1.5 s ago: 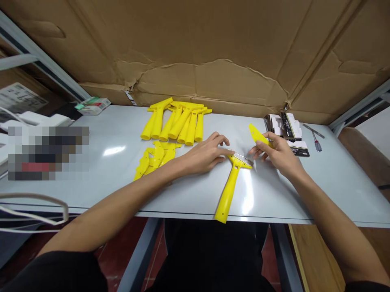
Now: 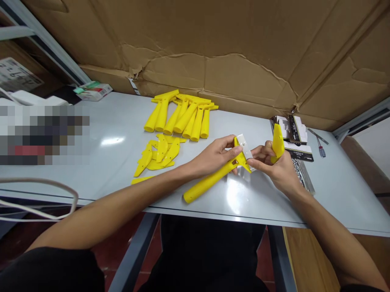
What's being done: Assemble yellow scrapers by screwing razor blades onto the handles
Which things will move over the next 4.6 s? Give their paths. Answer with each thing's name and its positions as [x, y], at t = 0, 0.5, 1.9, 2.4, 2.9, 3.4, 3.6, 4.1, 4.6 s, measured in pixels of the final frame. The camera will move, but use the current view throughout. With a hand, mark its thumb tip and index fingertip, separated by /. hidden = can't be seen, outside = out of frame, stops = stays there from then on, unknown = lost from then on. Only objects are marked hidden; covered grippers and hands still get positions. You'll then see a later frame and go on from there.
yellow scraper handle: [217, 177] [212, 176] [211, 179] [211, 179] [208, 182] [207, 182] [207, 182] [209, 177] [228, 157]
yellow blade cover plate: [278, 143] [257, 148] [255, 146] [251, 148] [244, 152] [241, 154] [240, 154] [246, 150] [247, 149]
steel razor blade: [245, 148] [240, 148] [242, 152] [241, 153] [235, 145] hidden hidden hidden [252, 145]
left hand: [253, 151]/[242, 154] [240, 144]/[235, 147] [242, 152]/[240, 152] [238, 154]/[239, 151] [242, 164]/[242, 152] [240, 163]/[240, 154] [242, 159]/[241, 155] [248, 158]/[250, 153] [248, 154]/[244, 160]
right hand: [247, 164]/[270, 158] [262, 147]/[261, 159] [257, 153]/[262, 145] [253, 157]/[257, 144] [250, 159]/[250, 152] [246, 160]/[244, 157] [246, 160]/[241, 157] [253, 159]/[251, 139] [254, 160]/[253, 140]

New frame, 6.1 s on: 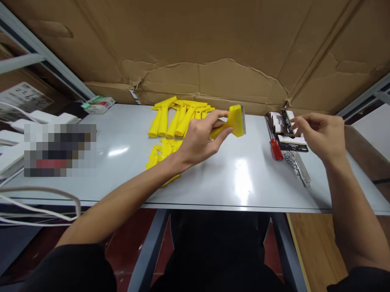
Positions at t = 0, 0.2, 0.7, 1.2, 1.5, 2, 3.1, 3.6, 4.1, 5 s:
yellow scraper handle: [219, 130] [201, 143] [199, 151] [200, 151] [201, 152] [203, 155] [199, 154] [215, 153] [213, 149] [216, 150]
yellow blade cover plate: [237, 121] [242, 150] [235, 159] [235, 161] [235, 163] [237, 166] [239, 169] [236, 150] [233, 142] [232, 143]
steel razor blade: [244, 120] [247, 150] [239, 159] [239, 161] [240, 163] [242, 167] [244, 171] [243, 150] [239, 141] [238, 142]
small silver screw: hidden hidden hidden hidden [293, 149] [237, 154] [236, 155] hidden hidden hidden
left hand: [232, 131]/[233, 126] [230, 150]/[235, 148] [228, 161]/[229, 159] [228, 164]/[229, 163] [229, 166]/[230, 165] [230, 174]/[232, 171] [230, 174]/[232, 171] [230, 155]/[233, 151] [230, 149]/[230, 141] [230, 149]/[230, 143]
right hand: [300, 119]/[294, 122] [290, 138]/[283, 137] [290, 147]/[284, 146] [292, 157]/[287, 157] [295, 151]/[292, 151] [243, 154]/[237, 155] [248, 163]/[236, 158] [239, 159]/[234, 154] [244, 154]/[239, 151] [255, 145]/[251, 141]

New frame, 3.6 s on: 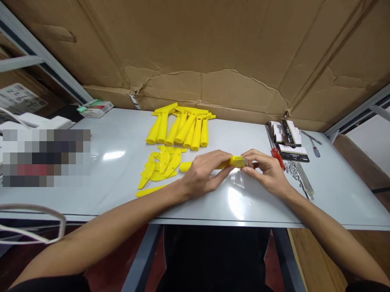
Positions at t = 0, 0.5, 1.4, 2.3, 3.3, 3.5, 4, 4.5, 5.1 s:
yellow scraper handle: [218, 165] [216, 161] [219, 161] [216, 158] [215, 190] [216, 190] [215, 190] [217, 190] [222, 175]
yellow blade cover plate: [239, 161] [236, 153] [235, 154] [232, 150] [237, 157] stops
steel razor blade: [246, 162] [242, 152] [241, 153] [238, 149] [241, 152] [242, 152] [241, 153] [243, 155] [244, 156]
left hand: [234, 168]/[237, 163] [233, 161]/[234, 152] [233, 161]/[232, 154] [230, 156]/[229, 150] [243, 164]/[236, 159] [243, 164]/[237, 160] [242, 165]/[236, 161] [244, 165]/[237, 162] [248, 172]/[237, 162]
right hand: [242, 171]/[237, 165] [248, 166]/[242, 162] [258, 157]/[253, 152] [289, 165]/[287, 166] [248, 173]/[244, 170] [247, 173]/[243, 170] [247, 174]/[243, 172] [246, 177]/[249, 159] [244, 180]/[244, 164]

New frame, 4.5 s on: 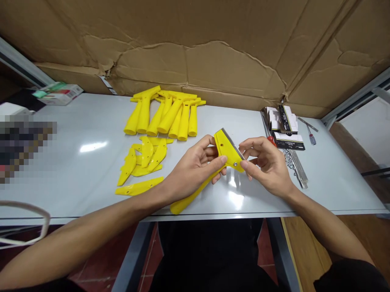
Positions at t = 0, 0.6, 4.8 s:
yellow scraper handle: [202, 186] [208, 169] [191, 151]
yellow blade cover plate: [228, 150] [228, 150] [227, 169]
steel razor blade: [233, 144] [235, 146] [232, 169]
left hand: [234, 156]/[226, 152] [238, 164]/[227, 153] [223, 163]/[218, 164]
right hand: [237, 169]/[240, 149] [235, 173]/[235, 155] unknown

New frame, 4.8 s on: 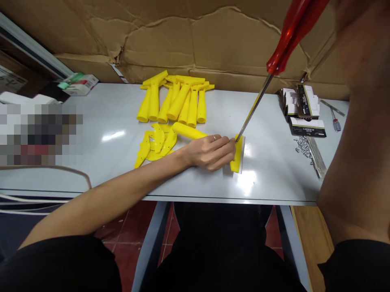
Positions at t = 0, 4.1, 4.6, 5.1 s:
yellow blade cover plate: [237, 155] [238, 147] [236, 151] [237, 144]
steel razor blade: [243, 155] [242, 147] [242, 150] [242, 143]
small blue-handled screwdriver: [335, 122] [166, 70] [150, 90] [138, 107]
left hand: [233, 149]/[228, 150] [232, 144]/[234, 146] [229, 148]/[236, 147] [231, 137]/[237, 138]

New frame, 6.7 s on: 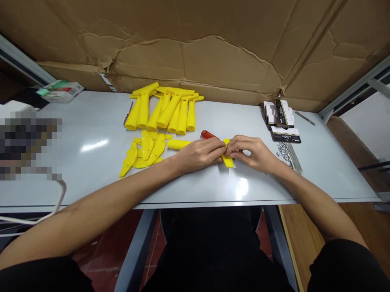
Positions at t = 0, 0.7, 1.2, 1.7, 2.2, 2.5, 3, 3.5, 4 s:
yellow scraper handle: [189, 145] [189, 142] [188, 143] [188, 143] [187, 142] [187, 142] [186, 143] [206, 136] [211, 146]
yellow blade cover plate: [228, 156] [229, 152] [228, 143] [229, 141] [228, 140] [228, 138] [228, 139] [223, 130] [227, 141]
steel razor blade: [233, 162] [235, 155] [234, 145] [235, 141] [233, 140] [234, 139] [234, 139] [229, 129] [234, 138]
small silver screw: [226, 152] [226, 147] hidden hidden hidden hidden hidden hidden [225, 133]
small silver screw: hidden hidden hidden hidden hidden hidden hidden [262, 126] [233, 148]
left hand: [225, 158]/[227, 152] [225, 153]/[226, 150] [223, 144]/[224, 146] [225, 143]/[224, 145] [224, 142]/[226, 140] [223, 142]/[227, 138] [223, 143]/[225, 139] [219, 134]/[220, 130] [228, 142]/[227, 140]
right hand: [229, 154]/[227, 158] [233, 150]/[227, 150] [234, 147]/[226, 135] [232, 143]/[227, 129] [239, 138]/[239, 124] [281, 143]/[284, 141] [280, 143]/[279, 143] [262, 127]/[263, 129] [237, 151]/[232, 150]

